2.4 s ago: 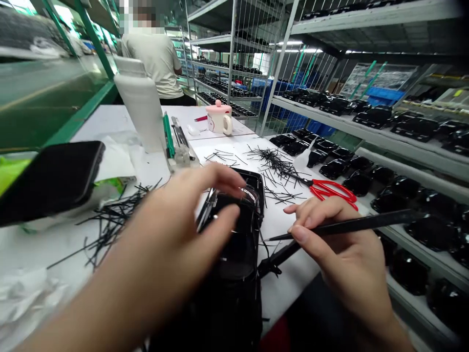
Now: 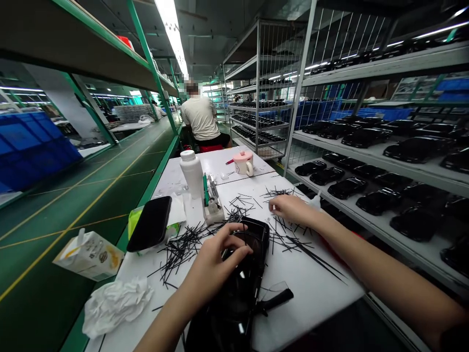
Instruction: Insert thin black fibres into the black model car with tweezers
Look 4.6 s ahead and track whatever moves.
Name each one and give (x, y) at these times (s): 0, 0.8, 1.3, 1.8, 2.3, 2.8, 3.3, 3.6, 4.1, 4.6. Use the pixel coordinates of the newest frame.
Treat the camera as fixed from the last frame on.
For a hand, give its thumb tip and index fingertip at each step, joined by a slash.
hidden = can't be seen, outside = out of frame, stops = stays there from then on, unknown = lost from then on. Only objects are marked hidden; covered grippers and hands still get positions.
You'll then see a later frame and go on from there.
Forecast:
black model car: (234, 288) (246, 272) (244, 285) (238, 286) (238, 288) stops
thin black fibre: hidden hidden (266, 229) (259, 250) (259, 251) (259, 254) (261, 255) stops
left hand: (250, 247)/(249, 231) (250, 240)/(244, 231) (256, 246)/(252, 237) (258, 251)/(255, 236) (260, 255)/(260, 241) (260, 256)/(258, 244) (261, 258)/(262, 246) (261, 259)/(261, 247) (264, 260)/(255, 259) (264, 262)/(256, 258)
right hand: (274, 212)/(273, 213) (268, 213)/(268, 217) (269, 223)/(267, 217) (263, 253)/(263, 245) (262, 250)/(263, 253) (262, 254)/(264, 257) (262, 255)/(265, 260) (262, 256)/(262, 255) (260, 257)/(267, 261) (264, 257)/(270, 259)

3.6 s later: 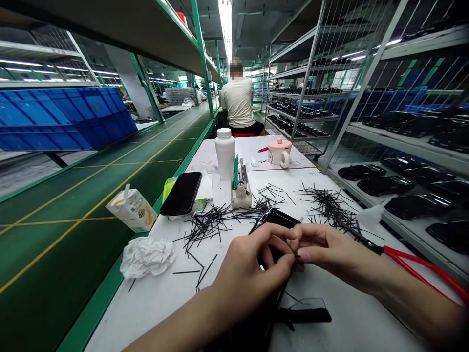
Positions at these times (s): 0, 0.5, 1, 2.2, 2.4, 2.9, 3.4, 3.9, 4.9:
black model car: (262, 286) (262, 284) (262, 285) (260, 286) (260, 292) (258, 295) (249, 298) (253, 292) (254, 292)
thin black fibre: (296, 255) (296, 256) (300, 256) (296, 260) (293, 264) (302, 279) (287, 287) (283, 285) (281, 289)
left hand: (294, 257)/(297, 244) (299, 260)/(287, 256) (300, 263)/(289, 255) (285, 266)/(288, 266) (290, 269)/(281, 259) (280, 270)/(283, 262) (266, 237)/(258, 229) (271, 231)/(265, 228) (280, 237)/(277, 236)
right hand: (296, 255)/(294, 254) (294, 256)/(301, 262) (300, 257)/(307, 261) (305, 264)/(298, 258) (295, 269)/(297, 267) (313, 287)/(307, 291) (300, 295)/(285, 295) (297, 296)/(283, 295) (293, 295)/(281, 298)

